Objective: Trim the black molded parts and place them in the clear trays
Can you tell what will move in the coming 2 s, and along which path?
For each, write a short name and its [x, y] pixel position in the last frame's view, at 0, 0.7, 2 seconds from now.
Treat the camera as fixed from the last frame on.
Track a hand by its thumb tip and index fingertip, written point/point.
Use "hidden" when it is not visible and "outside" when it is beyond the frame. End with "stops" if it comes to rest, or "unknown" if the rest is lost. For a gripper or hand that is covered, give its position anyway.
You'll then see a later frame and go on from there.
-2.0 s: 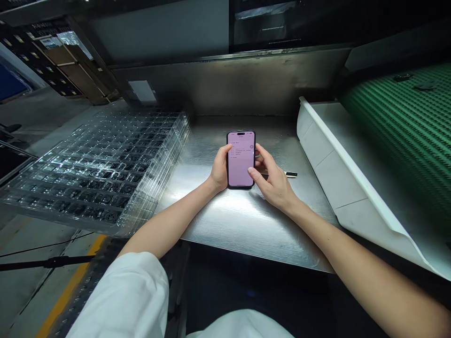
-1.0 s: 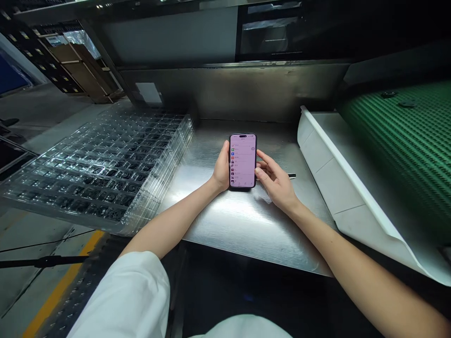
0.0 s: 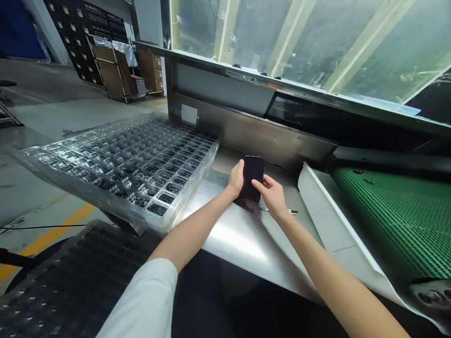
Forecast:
black smartphone: [252, 178] [245, 143] [274, 141]
left hand: [241, 159]/[250, 167] [244, 163]/[241, 153] [372, 166]/[347, 165]
right hand: [251, 180]/[251, 175] [246, 140]/[245, 143] [267, 195]/[268, 193]

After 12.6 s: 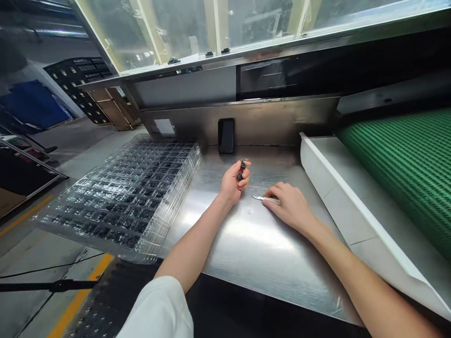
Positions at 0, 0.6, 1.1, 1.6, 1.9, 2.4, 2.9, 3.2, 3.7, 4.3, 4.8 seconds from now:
metal craft knife: [265, 199] [281, 184] [280, 182] [283, 185] [276, 186] [276, 187] [275, 188] [275, 189] [276, 189] [283, 188] [275, 194]
small black molded part: [243, 166] [253, 171] [261, 179] [264, 177] [266, 178] [265, 177] [264, 177] [265, 177] [263, 177] [253, 187] [259, 187]
small black molded part: [240, 177] [247, 181] [254, 187] [255, 188] [257, 188] hidden hidden hidden hidden hidden hidden
left hand: [242, 160]/[249, 164] [255, 167]/[259, 168] [263, 173]/[265, 176] [267, 175]/[268, 172] [267, 174]/[268, 172] [266, 175]/[267, 173] [265, 174]/[266, 172] [265, 174]/[266, 173] [264, 174]/[267, 172] [260, 175]/[257, 177] [261, 177]/[262, 176]
right hand: [264, 199]/[267, 200] [275, 183]/[276, 182] [274, 184]/[274, 179] [277, 182]/[271, 180] [274, 184]/[269, 186] [273, 184]/[268, 187] [273, 185]/[268, 187] [273, 185]/[268, 188] [273, 185]/[269, 187] [274, 184]/[271, 185] [265, 191]/[262, 185]

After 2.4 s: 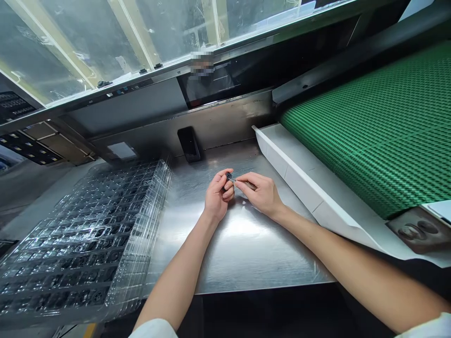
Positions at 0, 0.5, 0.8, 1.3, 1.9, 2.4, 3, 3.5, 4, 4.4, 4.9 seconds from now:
metal craft knife: [241, 182] [241, 183] [241, 184] [242, 183] [247, 181] [243, 188] [254, 179] [254, 178] [251, 180] [256, 175] [250, 181]
small black molded part: [229, 176] [228, 176] [229, 176] [227, 176] [223, 188] [228, 187] hidden hidden hidden hidden hidden
left hand: [229, 174]/[230, 171] [227, 174]/[230, 171] [228, 173]/[230, 172] [227, 174]/[230, 171] [226, 175]/[224, 178] [227, 176]/[227, 176] [233, 178]/[232, 177] [239, 177]/[243, 173] [236, 174]/[238, 173] [243, 179]/[246, 171] [235, 175]/[238, 174]
right hand: [237, 181]/[235, 184] [237, 181]/[235, 184] [238, 182]/[236, 185] [238, 181]/[236, 184] [238, 180]/[237, 181] [233, 189]/[230, 184] [237, 179]/[239, 181] [238, 176]/[242, 185] [235, 182]/[236, 182] [240, 173]/[245, 183] [239, 177]/[238, 184]

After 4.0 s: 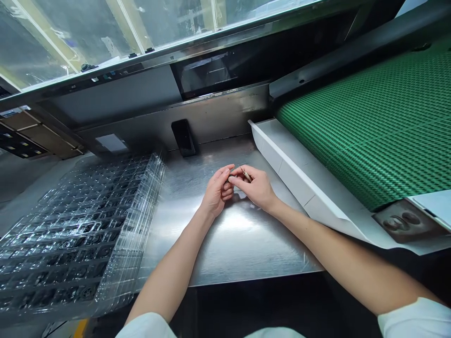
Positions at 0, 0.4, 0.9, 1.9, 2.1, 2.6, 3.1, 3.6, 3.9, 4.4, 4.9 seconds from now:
metal craft knife: [246, 175] [251, 169] [245, 176] [241, 180] [241, 182] [241, 177] [245, 177] [241, 180] [238, 184] [236, 185] [234, 185]
small black molded part: [231, 176] [236, 173] [229, 173] [225, 172] [225, 172] [225, 172] hidden hidden hidden [62, 228] hidden
left hand: [231, 168]/[233, 167] [238, 173]/[241, 165] [231, 169]/[233, 169] [225, 169]/[229, 169] [225, 169]/[228, 168] [225, 168]/[228, 168] [231, 170]/[231, 173] [203, 159]/[210, 174] [142, 190]/[150, 200] [67, 236]/[77, 229] [41, 227]/[59, 214]
right hand: [230, 177]/[231, 176] [235, 167]/[240, 178] [234, 171]/[233, 178] [233, 177]/[234, 183] [233, 177]/[234, 184] [236, 173]/[235, 179] [233, 178]/[236, 177] [232, 183]/[235, 180] [230, 186]/[232, 185] [230, 189]/[231, 187] [229, 188]/[229, 188]

